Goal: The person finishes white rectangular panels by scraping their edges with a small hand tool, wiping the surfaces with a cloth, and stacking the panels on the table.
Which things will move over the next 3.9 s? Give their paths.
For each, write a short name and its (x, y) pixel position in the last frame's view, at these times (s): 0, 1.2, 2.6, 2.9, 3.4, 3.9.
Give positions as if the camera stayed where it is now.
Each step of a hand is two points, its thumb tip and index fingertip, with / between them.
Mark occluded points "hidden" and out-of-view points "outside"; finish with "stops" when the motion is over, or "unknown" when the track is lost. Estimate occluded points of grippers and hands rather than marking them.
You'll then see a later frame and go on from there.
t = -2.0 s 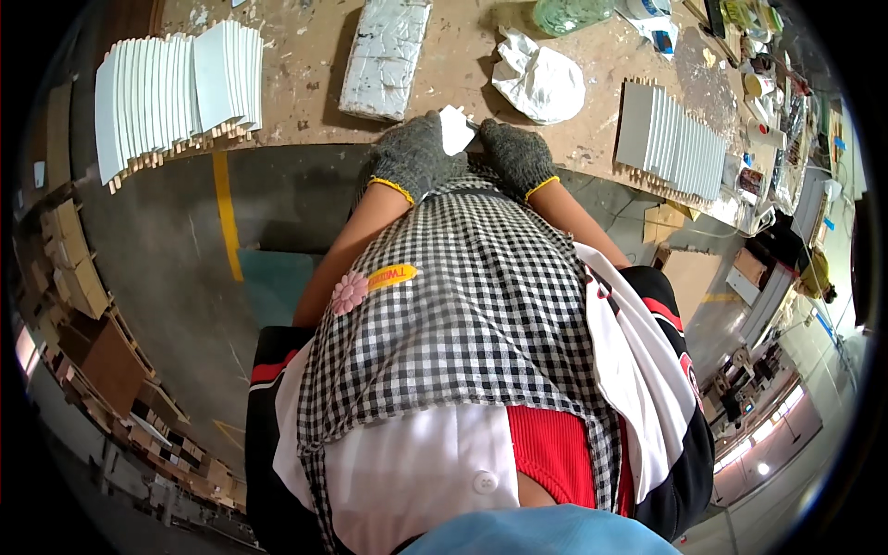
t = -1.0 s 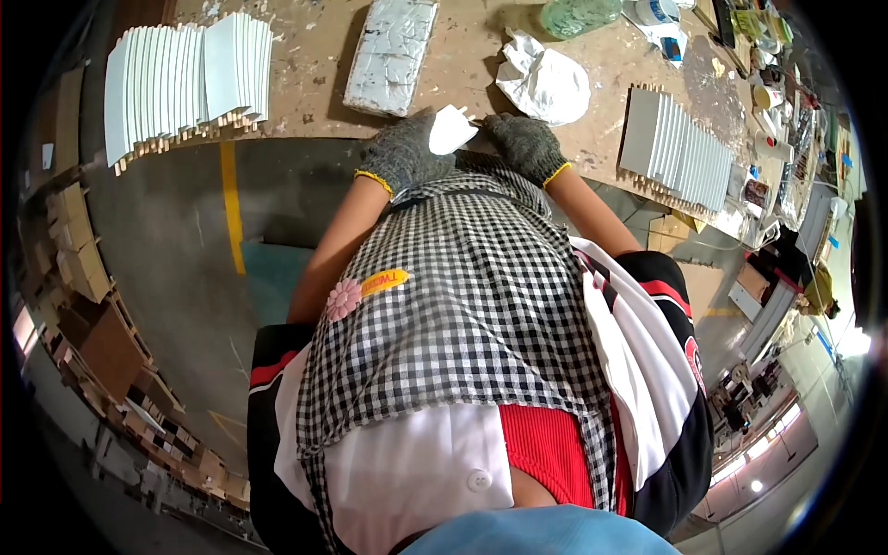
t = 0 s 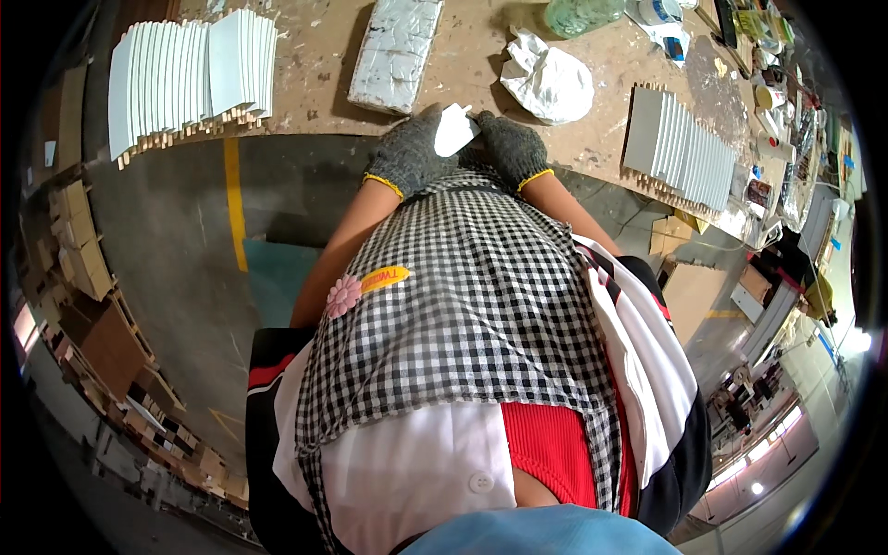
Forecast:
white panel with dowels: (452, 130) (467, 133) (473, 134) (472, 137) (462, 128) (464, 126)
small metal scraper blade: (473, 118) (495, 120) (503, 128) (501, 133) (513, 114) (508, 108)
left hand: (455, 161)/(435, 105) (462, 150)/(460, 102) (465, 150)/(465, 102) (467, 151)/(466, 105) (482, 158)/(460, 96) (479, 154)/(474, 84)
right hand: (477, 139)/(482, 126) (494, 150)/(500, 134) (504, 153)/(507, 144) (505, 159)/(509, 149) (525, 130)/(518, 120) (523, 126)/(521, 113)

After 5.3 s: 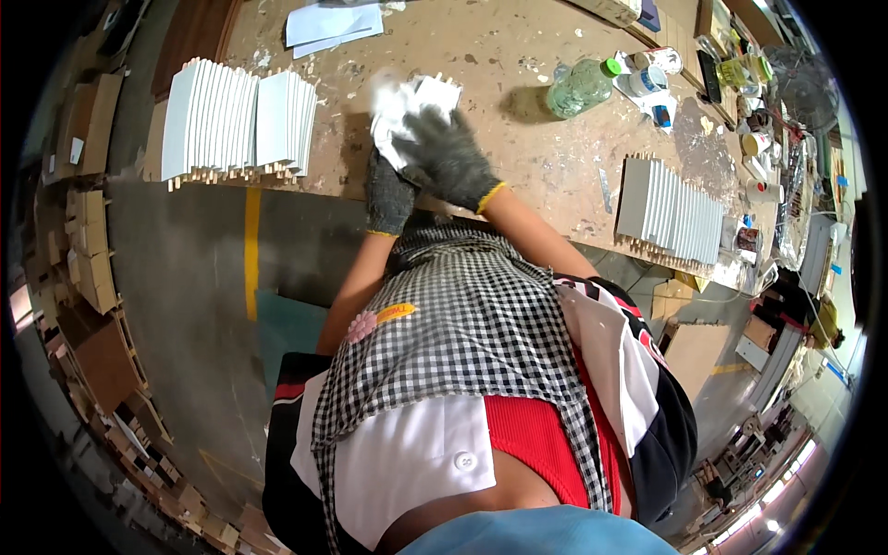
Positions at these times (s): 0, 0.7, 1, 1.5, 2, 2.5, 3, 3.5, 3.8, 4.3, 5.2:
white panel with dowels: (430, 103) (423, 124) (419, 127) (405, 125) (390, 127) (391, 127) (395, 126) (374, 120) (382, 133) (411, 120) (390, 128)
white cloth: (395, 118) (456, 57) (445, 75) (535, 157) (495, 162) stops
small blue block: (662, 117) (662, 117) (662, 117) (662, 117) (657, 112) (616, 129) (426, 67) (473, 71) (493, 102) (464, 96) (527, 143)
left hand: (426, 162)/(398, 134) (428, 164)/(392, 132) (424, 165)/(388, 135) (412, 161)/(380, 134) (310, 191)/(317, 176) (363, 152)/(357, 152) (366, 151)/(356, 157) (349, 162)/(336, 150) (356, 195)/(361, 166) (414, 167)/(374, 132) (392, 173)/(360, 140)
right hand: (410, 167)/(399, 142) (448, 81)/(446, 75) (443, 100)/(444, 85) (551, 155)/(546, 147) (650, 116)/(660, 111) (621, 140)/(617, 116) (440, 83)/(434, 63) (484, 86)/(487, 66) (505, 112)/(507, 101) (476, 108)/(480, 88) (535, 159)/(526, 135)

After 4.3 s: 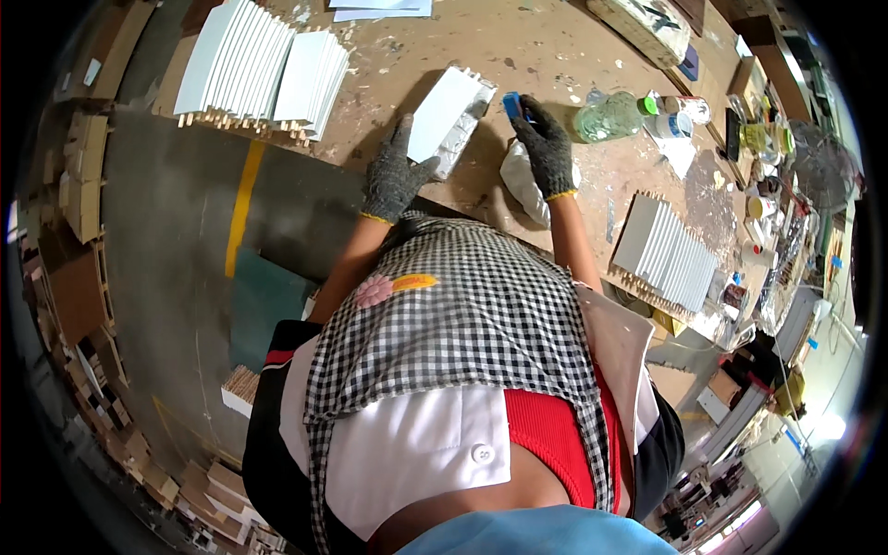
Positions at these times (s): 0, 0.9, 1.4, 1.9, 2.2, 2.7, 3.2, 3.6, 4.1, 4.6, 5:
white panel with dowels: (443, 114) (419, 116) (393, 111) (421, 107) (456, 86) (437, 112) (469, 88) (459, 103) (448, 122) (472, 93) (465, 105)
white cloth: (524, 180) (524, 180) (524, 180) (526, 149) (406, 106) (438, 75) (400, 88) (528, 85) (440, 97) (420, 105) (552, 146)
small blue block: (512, 107) (566, 172) (689, 157) (689, 165) stops
left hand: (438, 163)/(406, 118) (413, 163)/(388, 122) (361, 144)/(357, 147) (377, 127)/(388, 123) (400, 131)/(405, 118) (382, 118)/(418, 113) (422, 144)/(417, 124) (414, 139)/(424, 116) (445, 162)/(423, 124) (431, 144)/(415, 115) (461, 149)/(434, 97)
right hand: (515, 120)/(523, 101) (562, 186)/(557, 160) (678, 152)/(684, 161) (529, 172)/(540, 147) (412, 140)/(402, 120) (423, 127)/(431, 90) (416, 121)/(418, 107) (543, 68)/(540, 74) (451, 132)/(450, 107) (429, 158)/(433, 122) (559, 154)/(559, 143)

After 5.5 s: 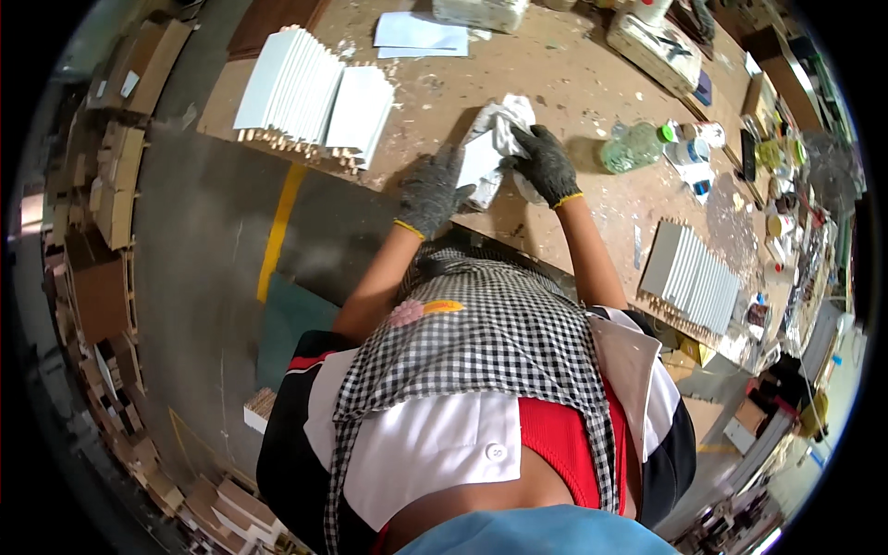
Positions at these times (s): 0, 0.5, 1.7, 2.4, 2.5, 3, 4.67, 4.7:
white panel with dowels: (477, 158) (412, 110) hidden hidden hidden hidden hidden hidden
white panel with dowels: (660, 258) (660, 258) (660, 258) (553, 193) (507, 158) (459, 139) (468, 148) (471, 142)
white cloth: (508, 125) (556, 177) (634, 274) (698, 251) (690, 184) (662, 165) (493, 89) (512, 94)
left hand: (472, 187)/(455, 147) (423, 144)/(383, 113) (603, 250)/(624, 238) (533, 191)/(531, 182) (489, 158)/(487, 144) (396, 154)/(393, 150) (462, 186)/(433, 158) (465, 184)/(435, 156)
right hand: (507, 163)/(511, 129) (557, 172)/(563, 169) (624, 281)/(647, 274) (711, 258)/(712, 239) (704, 182)/(716, 168) (678, 144)/(676, 141) (490, 121)/(491, 112) (507, 108)/(511, 104)

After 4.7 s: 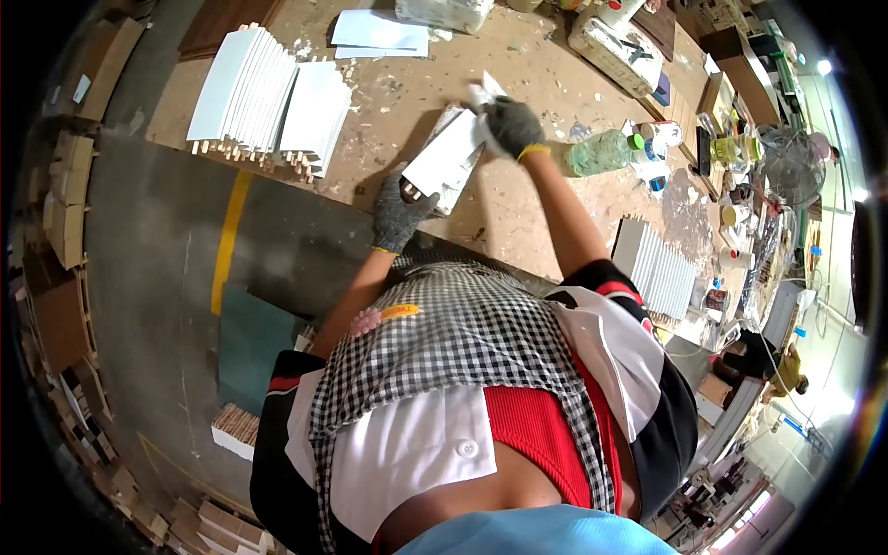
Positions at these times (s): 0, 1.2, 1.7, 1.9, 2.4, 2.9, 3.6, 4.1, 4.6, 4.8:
white panel with dowels: (443, 151) (431, 148) (444, 150) (418, 166) (445, 155) (433, 174) (451, 165) (447, 176) (444, 190) (452, 171)
white cloth: (486, 104) (479, 112) (477, 112) (429, 122) (529, 124) (438, 123) (495, 207) (554, 225) (439, 168) (506, 138)
left hand: (436, 195)/(405, 166) (413, 171)/(378, 141) (417, 183)/(406, 164) (404, 186)/(398, 169) (425, 216)/(426, 178) (439, 204)/(406, 160) (434, 225)/(417, 167) (457, 161)/(470, 154) (450, 201)/(442, 169) (450, 212)/(422, 161)
right hand: (481, 118)/(483, 114) (492, 105)/(489, 99) (499, 108)/(494, 107) (436, 146)/(441, 139) (552, 115)/(545, 115) (439, 162)/(438, 136) (508, 202)/(506, 187) (536, 219)/(566, 179) (441, 196)/(440, 169) (505, 145)/(502, 128)

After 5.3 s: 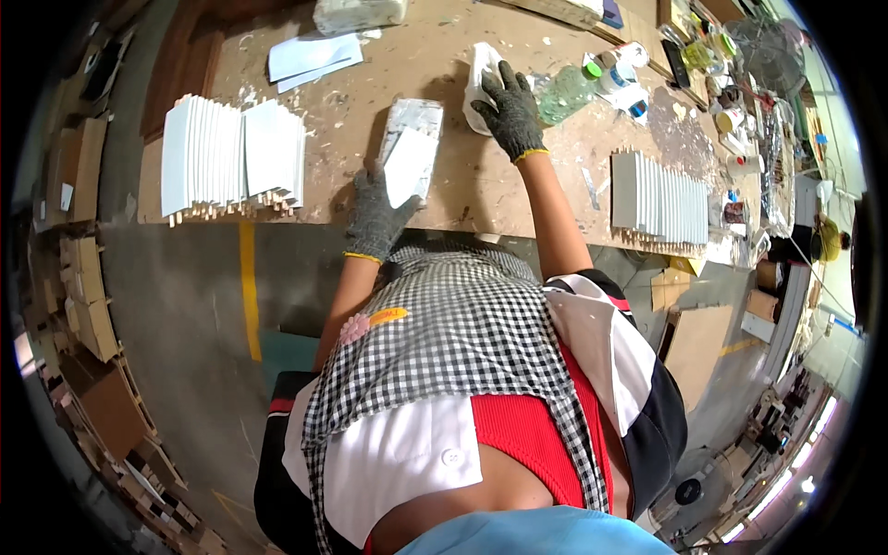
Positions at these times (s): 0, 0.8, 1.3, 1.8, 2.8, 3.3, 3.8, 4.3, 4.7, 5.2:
white panel with dowels: (407, 165) (395, 176) (391, 176) (391, 173) (392, 173) (391, 173) (391, 169) (398, 172) stops
small metal scraper blade: (590, 187) (558, 222) (524, 185) (434, 163) (435, 163) (431, 171) hidden hidden hidden hidden
left hand: (417, 198)/(373, 156) (393, 218)/(363, 158) (355, 203)/(366, 157) (356, 202)/(367, 159) (359, 202)/(368, 157) (360, 203)/(370, 157) (394, 207)/(354, 162) (408, 213)/(359, 166) stops
right hand: (485, 96)/(488, 80) (557, 239)/(562, 239) (520, 205)/(520, 192) (452, 168)/(441, 163) (452, 167)/(445, 161) (447, 175)/(444, 170) (425, 183)/(413, 150) (416, 151)/(409, 135) (416, 155)/(405, 140) (416, 147)/(409, 134)

